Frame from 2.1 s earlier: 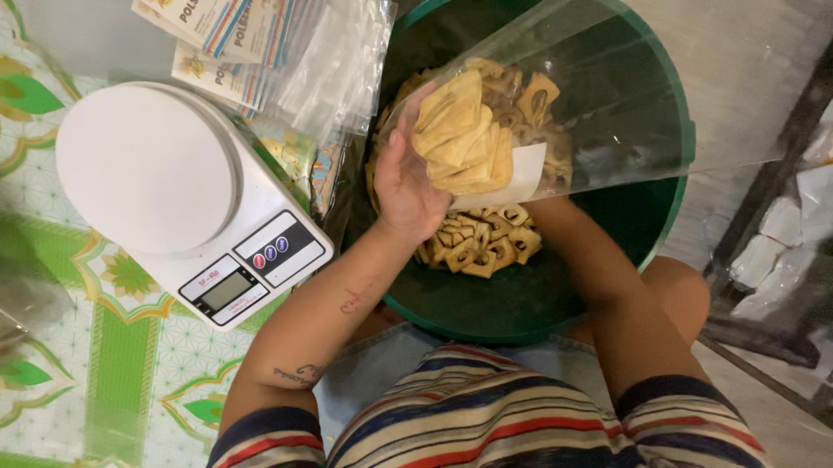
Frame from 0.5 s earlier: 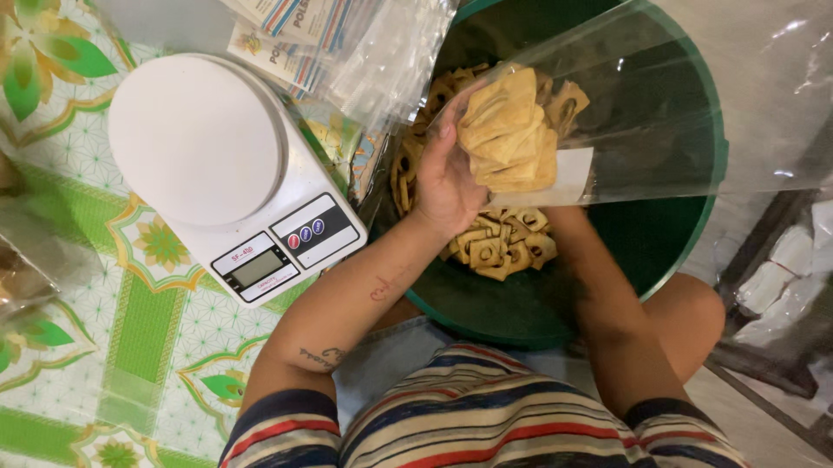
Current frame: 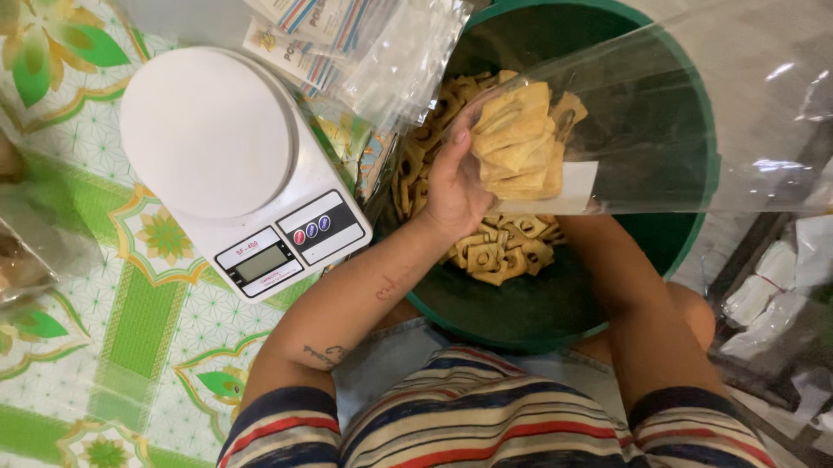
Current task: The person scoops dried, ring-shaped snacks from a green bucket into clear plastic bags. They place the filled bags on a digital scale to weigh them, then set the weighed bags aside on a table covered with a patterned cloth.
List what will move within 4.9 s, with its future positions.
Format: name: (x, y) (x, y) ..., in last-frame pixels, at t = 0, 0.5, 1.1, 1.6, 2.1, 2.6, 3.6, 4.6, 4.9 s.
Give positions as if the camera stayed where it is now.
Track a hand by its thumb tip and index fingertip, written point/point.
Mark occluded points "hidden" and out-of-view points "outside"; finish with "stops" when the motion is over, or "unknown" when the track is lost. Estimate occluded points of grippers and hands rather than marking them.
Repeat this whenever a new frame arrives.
clear plastic bag of snacks: (560, 137) (547, 184) (534, 236) (535, 273) (553, 298) (548, 306) (553, 313) (565, 310) (552, 311)
handful of square ring snacks: hidden (720, 172) (725, 301) (584, 311) (553, 312) (512, 295) hidden hidden hidden
left hand: (461, 132)/(500, 94) (463, 157)/(504, 122) (447, 202)/(498, 197) (471, 232)/(507, 211) (494, 242)/(515, 210) (503, 255)/(527, 225) (505, 337)/(545, 231) (511, 324)/(530, 223) (514, 286)/(515, 213)
right hand: (486, 139)/(490, 113) (747, 173)/(698, 171) (709, 311)/(739, 272) (595, 328)/(579, 269) (576, 331)/(566, 265) (553, 329)/(555, 287) (560, 305)/(548, 268) (588, 345)/(586, 274) (572, 338)/(536, 306)

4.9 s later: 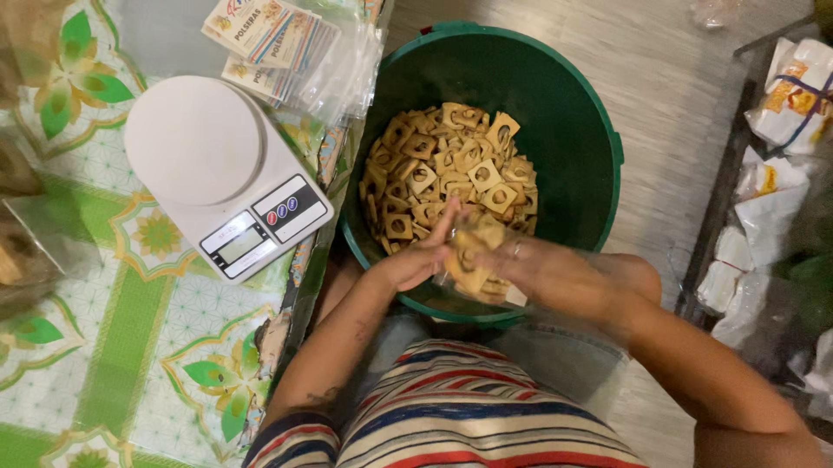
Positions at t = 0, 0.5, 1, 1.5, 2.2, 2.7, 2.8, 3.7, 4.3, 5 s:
clear plastic bag of snacks: (492, 264) (497, 264) (501, 264) (500, 258) (498, 273) (489, 251) (484, 249) (494, 256) (488, 250) (437, 158)
square ring snack: hidden hidden (480, 280) (469, 275) (475, 280) (536, 258) (543, 271) (481, 244) hidden hidden
left hand: (451, 241)/(454, 199) (461, 262)/(478, 209) (474, 276)/(487, 212) (461, 271)/(472, 207) (476, 275)/(484, 221) (451, 291)/(444, 197) (446, 289)/(441, 192) (461, 288)/(470, 194) (429, 260)/(474, 243) (383, 169)/(432, 155)
right hand: (513, 283)/(474, 256) (497, 295)/(496, 221) (513, 291)/(502, 237) (507, 278)/(505, 236) (498, 302)/(484, 258) (550, 274)/(552, 248) (557, 284)/(555, 256) (529, 278)/(503, 247) (510, 287)/(511, 283) (646, 132)/(632, 137)

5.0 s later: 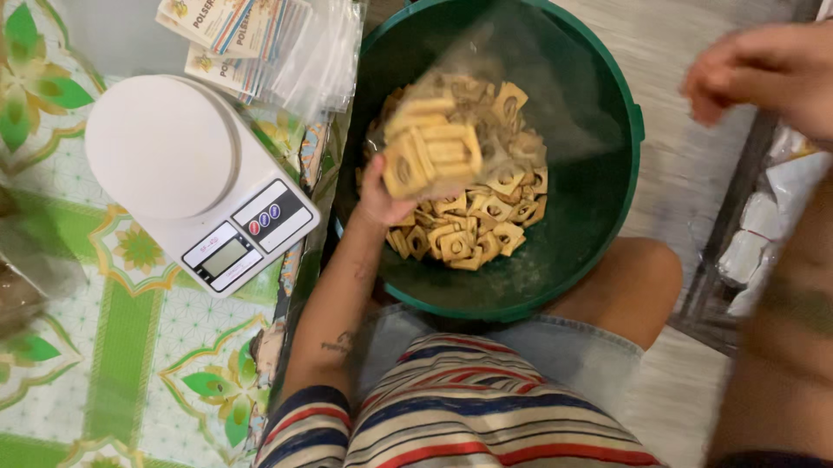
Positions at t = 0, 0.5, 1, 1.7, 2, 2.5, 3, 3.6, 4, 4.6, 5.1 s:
clear plastic bag of snacks: (436, 137) (439, 84) (433, 79) (429, 79) (430, 81) (423, 76) (419, 79) stops
left hand: (374, 155)/(431, 130) (372, 102)/(433, 88) (368, 94)/(427, 80) (362, 94)/(425, 80) (365, 96)/(428, 84) (352, 96)/(423, 76) (349, 103)/(419, 80) (351, 104)/(420, 80) (356, 108)/(423, 83) stops
right hand: (688, 97)/(670, 101) (517, 143)/(534, 135) (526, 146)/(529, 131) (499, 181)/(492, 182) (469, 182)/(461, 171) (466, 176)/(467, 158) (401, 203)/(399, 185) (468, 194)/(459, 186) (462, 199)/(451, 187) (475, 188)/(462, 169) (513, 200)/(489, 188)

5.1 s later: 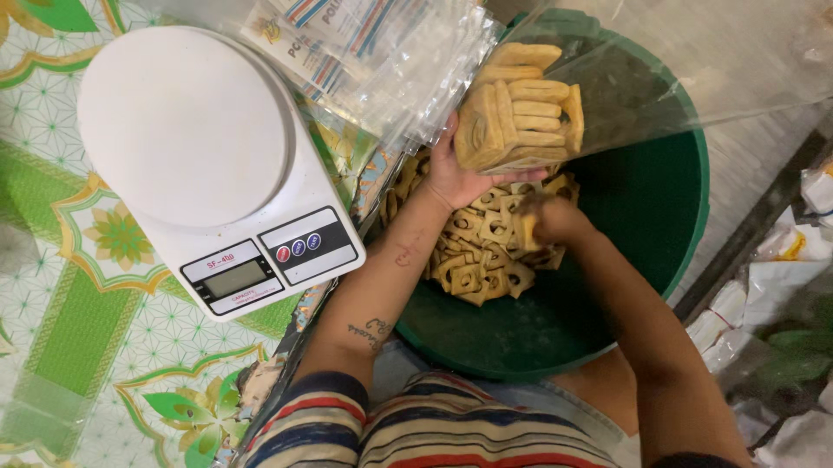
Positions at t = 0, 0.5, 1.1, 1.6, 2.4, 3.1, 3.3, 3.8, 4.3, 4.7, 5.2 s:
clear plastic bag of snacks: (527, 104) (531, 102) (532, 108) (531, 107) (521, 185) (486, 225) (495, 217) (497, 254) (512, 269) (518, 262) (577, 371)
handful of square ring snacks: (528, 229) hidden hidden (555, 204) (580, 250) (624, 330) (670, 287) (560, 311) (533, 301) hidden hidden
left hand: (444, 109)/(521, 100) (440, 111)/(516, 98) (439, 112)/(524, 101) (444, 114)/(524, 92) (442, 152)/(505, 143) (442, 199)/(481, 187) (437, 198)/(481, 193) (454, 210)/(492, 216) (458, 216)/(503, 223) (435, 224)/(501, 225) (424, 281)/(384, 208)
right hand: (540, 229)/(520, 209) (513, 204)/(499, 178) (446, 201)/(443, 172) (555, 204)/(551, 190) (551, 182)/(550, 179) (625, 324)/(623, 290) (684, 290)/(724, 252) (562, 305)/(551, 273) (548, 310)/(554, 263) outside/(690, 458) (675, 435)/(700, 440)

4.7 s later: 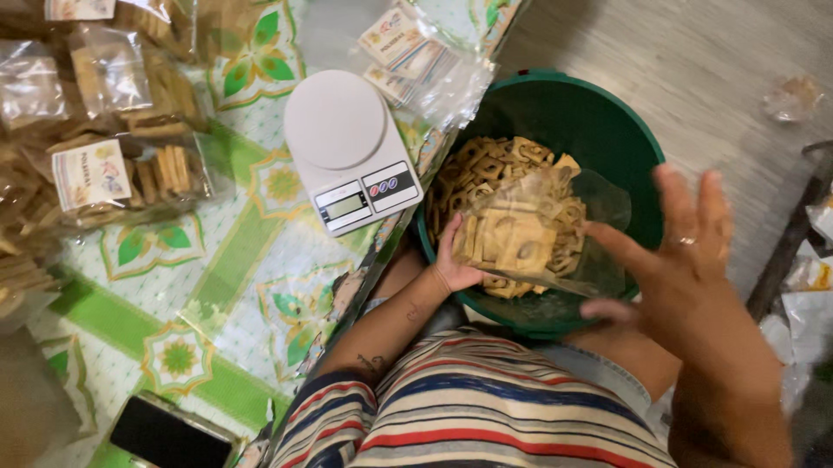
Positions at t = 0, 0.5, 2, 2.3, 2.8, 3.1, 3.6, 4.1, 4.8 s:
clear plastic bag of snacks: (521, 241) (541, 222) (538, 253) (535, 249) (538, 248) (536, 250) (537, 249) (533, 248) (527, 247)
left hand: (455, 210)/(504, 214) (446, 235)/(418, 195) (470, 233)/(517, 228) (475, 236)/(513, 229) (474, 235)/(512, 230) (475, 236)/(511, 231) (471, 233)/(510, 225) (473, 235)/(511, 230) (466, 230)/(511, 227)
right hand: (591, 304)/(605, 233) (614, 258)/(629, 255) (650, 293)/(623, 251) (544, 251)/(534, 210) (575, 239)/(573, 216) (569, 250)/(567, 218) (572, 259)/(560, 222) (572, 251)/(560, 218) (548, 269)/(526, 217)

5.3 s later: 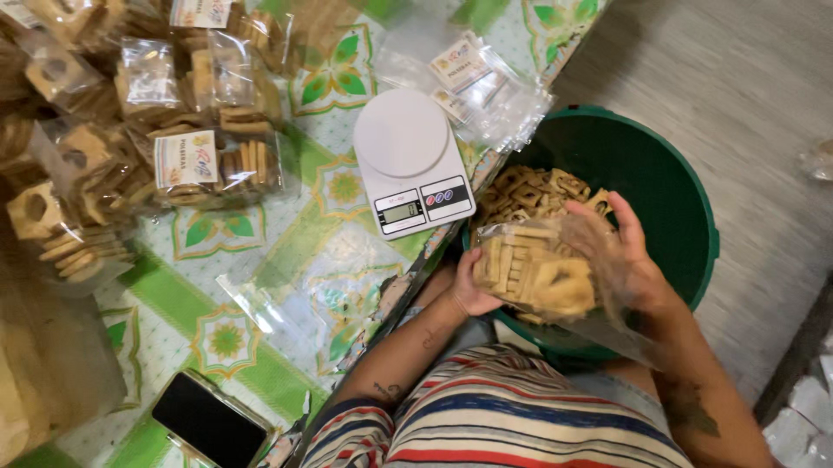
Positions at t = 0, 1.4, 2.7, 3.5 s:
clear plastic bag of snacks: (544, 269) (441, 173) (395, 114) (395, 114)
left hand: (475, 245)/(527, 241) (448, 218)/(392, 145) (409, 215)/(325, 141) (518, 241)/(512, 222)
right hand: (657, 300)/(615, 191) (545, 291)/(602, 223) (585, 303)/(621, 271) (610, 308)/(623, 293)

